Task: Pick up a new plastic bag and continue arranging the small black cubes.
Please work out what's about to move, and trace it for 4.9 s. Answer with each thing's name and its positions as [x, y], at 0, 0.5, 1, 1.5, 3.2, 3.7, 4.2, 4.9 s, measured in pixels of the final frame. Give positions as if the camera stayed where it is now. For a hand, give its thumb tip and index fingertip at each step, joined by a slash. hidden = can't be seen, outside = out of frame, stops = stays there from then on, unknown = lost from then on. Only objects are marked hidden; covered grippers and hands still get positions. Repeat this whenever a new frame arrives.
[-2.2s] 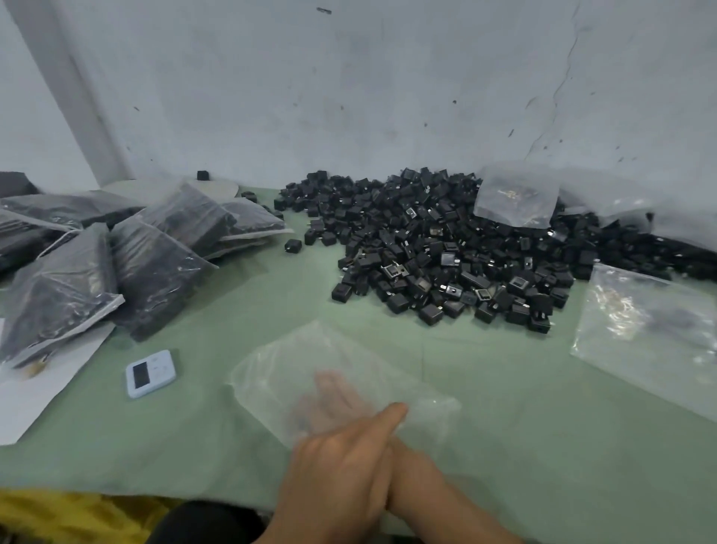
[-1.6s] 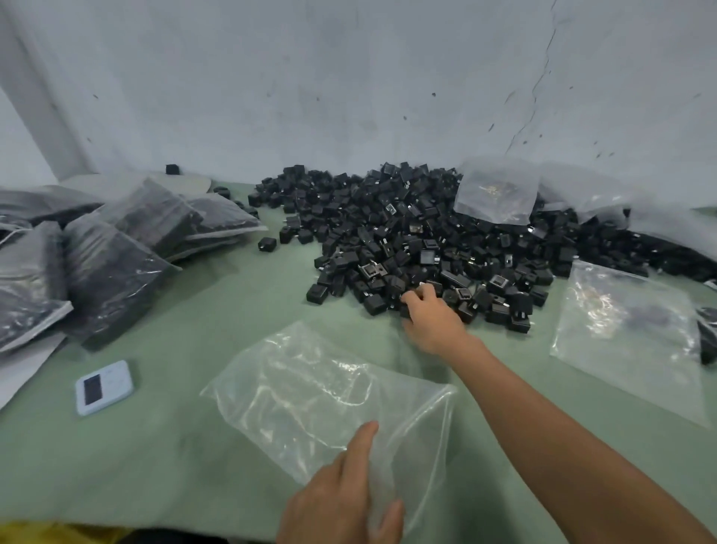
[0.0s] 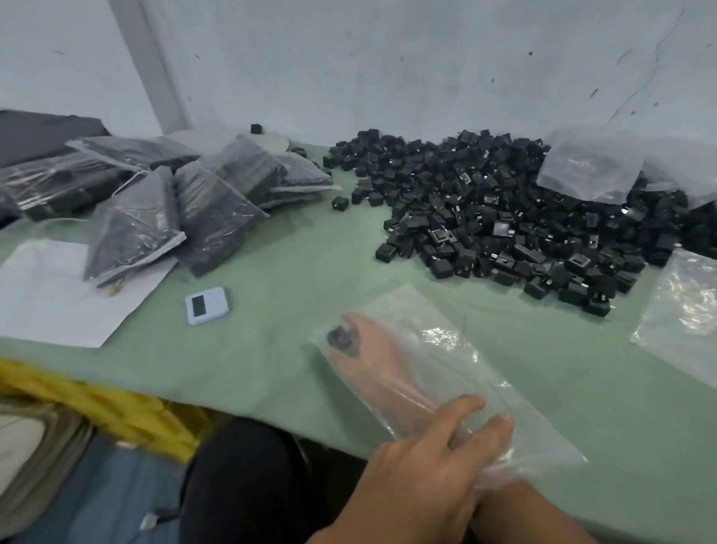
clear zip bag: hidden [430, 386] [447, 396] [460, 393] [449, 407] [450, 403] [443, 392] [438, 384]
small black cube: hidden hidden [322, 338] [315, 342] hidden hidden [336, 355] [337, 352]

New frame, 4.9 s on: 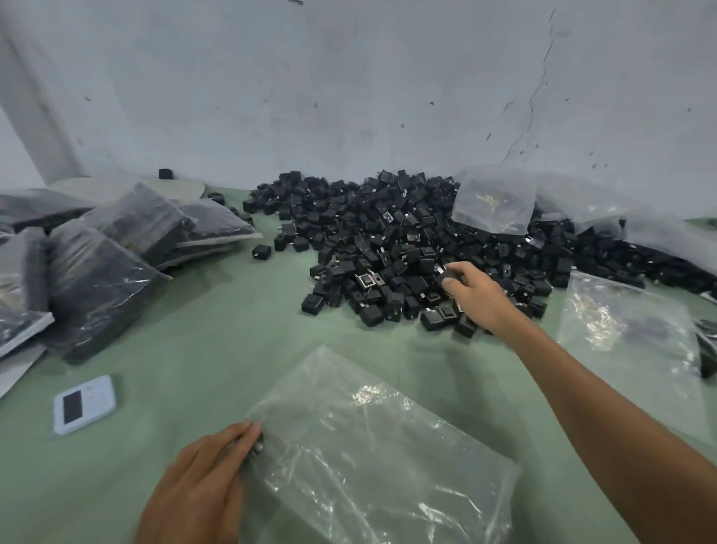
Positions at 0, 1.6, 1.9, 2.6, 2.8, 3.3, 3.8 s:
clear zip bag: [375, 460] [394, 480] [395, 479] [396, 472] [391, 471] [377, 467] [379, 474]
small black cube: [447, 275] [274, 426] [263, 422] [262, 409] hidden hidden hidden
left hand: [230, 466]/[251, 429] [230, 487]/[250, 438] [229, 485]/[250, 436] [232, 492]/[268, 432] [238, 495]/[269, 439] [242, 482]/[262, 437] [242, 486]/[264, 432]
right hand: [444, 278]/[444, 272] [277, 437]/[279, 430] [265, 431]/[273, 410] [284, 466]/[303, 432] [332, 456]/[318, 440] [437, 317]/[425, 310] [459, 326]/[465, 320]

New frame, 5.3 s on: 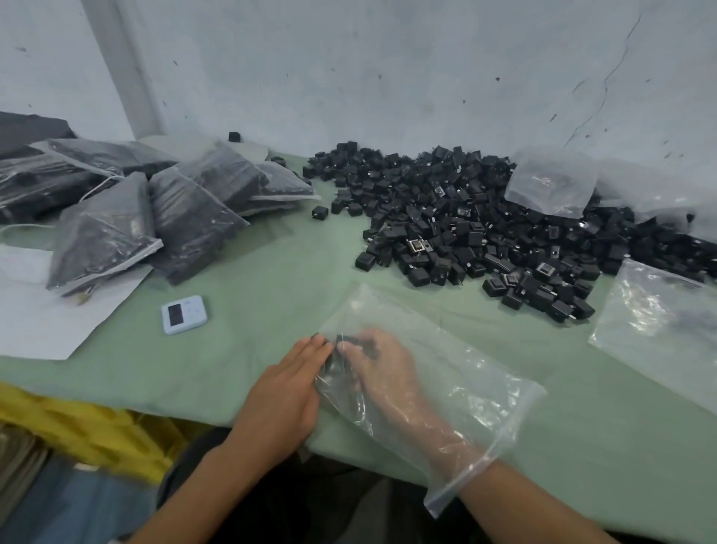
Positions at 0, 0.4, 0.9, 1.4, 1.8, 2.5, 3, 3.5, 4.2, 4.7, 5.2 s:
clear zip bag: [426, 393] [426, 396] [418, 395] [419, 399] [416, 392] [412, 376] [414, 391] [413, 391] [420, 393] stops
small black cube: [347, 344] [331, 333] [326, 334] [325, 336] [325, 341] hidden hidden hidden hidden hidden hidden
small black cube: hidden hidden hidden hidden hidden [442, 271] [594, 398] [413, 368] [340, 325] stops
left hand: [310, 380]/[328, 335] [310, 381]/[326, 334] [310, 357]/[317, 332] [315, 322]/[322, 326] [326, 315]/[318, 328] [325, 315]/[324, 328] [325, 314]/[325, 322] [325, 314]/[326, 326] [326, 313]/[321, 328] [324, 312]/[324, 324] [327, 311]/[328, 319]
right hand: [341, 343]/[343, 343] [347, 346]/[340, 334] [334, 339]/[319, 350] [328, 356]/[334, 336] [344, 365]/[341, 353] [435, 279]/[430, 262] [586, 433]/[573, 398] [405, 380]/[400, 364] [348, 325]/[349, 325] [346, 320]/[338, 331] [339, 352]/[341, 324]

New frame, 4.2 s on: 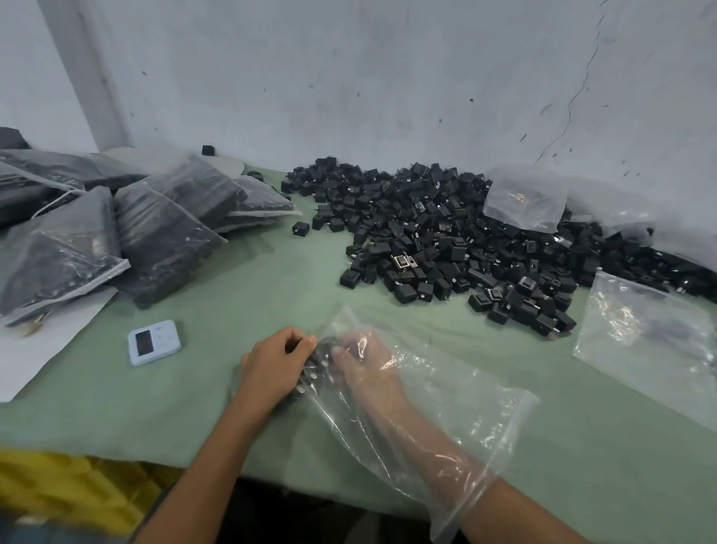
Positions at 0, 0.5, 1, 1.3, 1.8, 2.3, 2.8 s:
clear zip bag: [414, 417] [414, 419] [413, 414] [412, 417] [408, 404] stops
small black cube: hidden hidden hidden hidden [489, 291] [478, 301] [604, 432]
left hand: [313, 335]/[308, 351] [310, 334]/[311, 346] [314, 333]/[315, 341] [325, 321]/[313, 339] [326, 322]/[324, 324] [324, 323]/[322, 327] [325, 324]/[322, 332]
right hand: [337, 348]/[338, 347] [335, 342]/[326, 354] [327, 377]/[329, 345] [332, 373]/[328, 338] [527, 431]/[542, 456] [481, 312]/[472, 292] [600, 417]/[568, 427]

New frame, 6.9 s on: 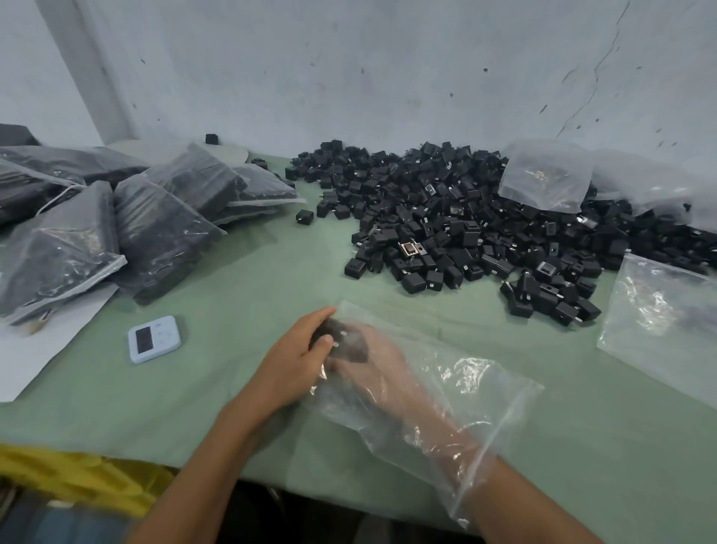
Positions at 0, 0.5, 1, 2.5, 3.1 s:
small black cube: hidden hidden hidden [585, 327] [375, 341]
left hand: [325, 336]/[335, 311] [321, 326]/[336, 317] [326, 321]/[336, 306] stops

